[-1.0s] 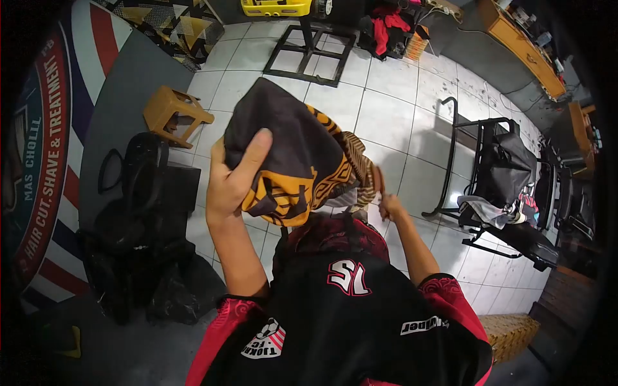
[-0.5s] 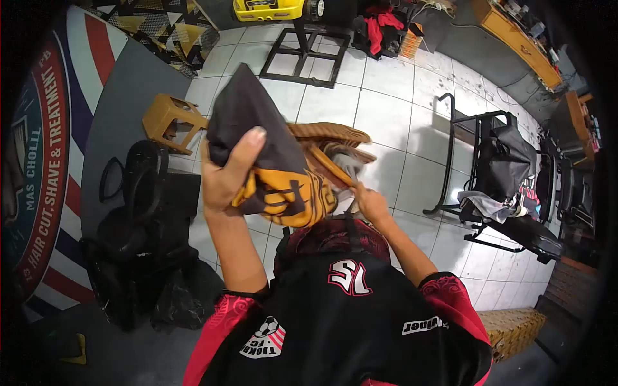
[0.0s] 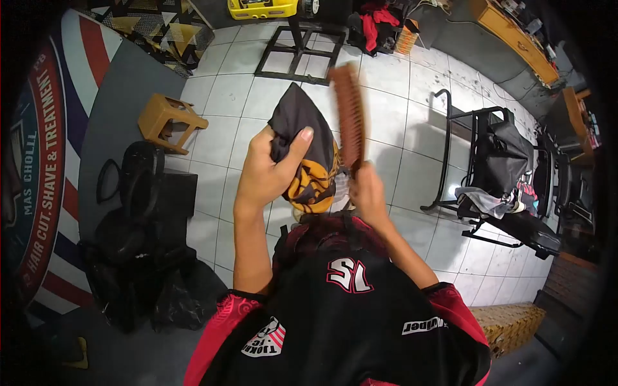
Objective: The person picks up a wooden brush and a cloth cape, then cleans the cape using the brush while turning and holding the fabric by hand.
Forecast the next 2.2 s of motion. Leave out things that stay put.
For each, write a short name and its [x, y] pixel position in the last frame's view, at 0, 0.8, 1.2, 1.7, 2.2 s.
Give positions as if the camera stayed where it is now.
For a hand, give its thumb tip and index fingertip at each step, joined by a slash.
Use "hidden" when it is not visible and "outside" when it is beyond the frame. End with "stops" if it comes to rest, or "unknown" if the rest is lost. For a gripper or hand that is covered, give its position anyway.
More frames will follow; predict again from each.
black and orange patterned cape: [307, 159] [284, 140] [265, 147] [204, 149] [197, 174]
wooden brush: [350, 125] [311, 151] [357, 143] [344, 209] [296, 135]
left hand: [310, 132]/[307, 134] [243, 105]/[239, 101] [229, 113]/[217, 108] [138, 137]/[139, 121] [168, 149]/[171, 133]
right hand: [355, 174]/[355, 177] [328, 190]/[328, 190] [365, 183]/[365, 178] [365, 214]/[367, 209] [281, 180]/[294, 156]

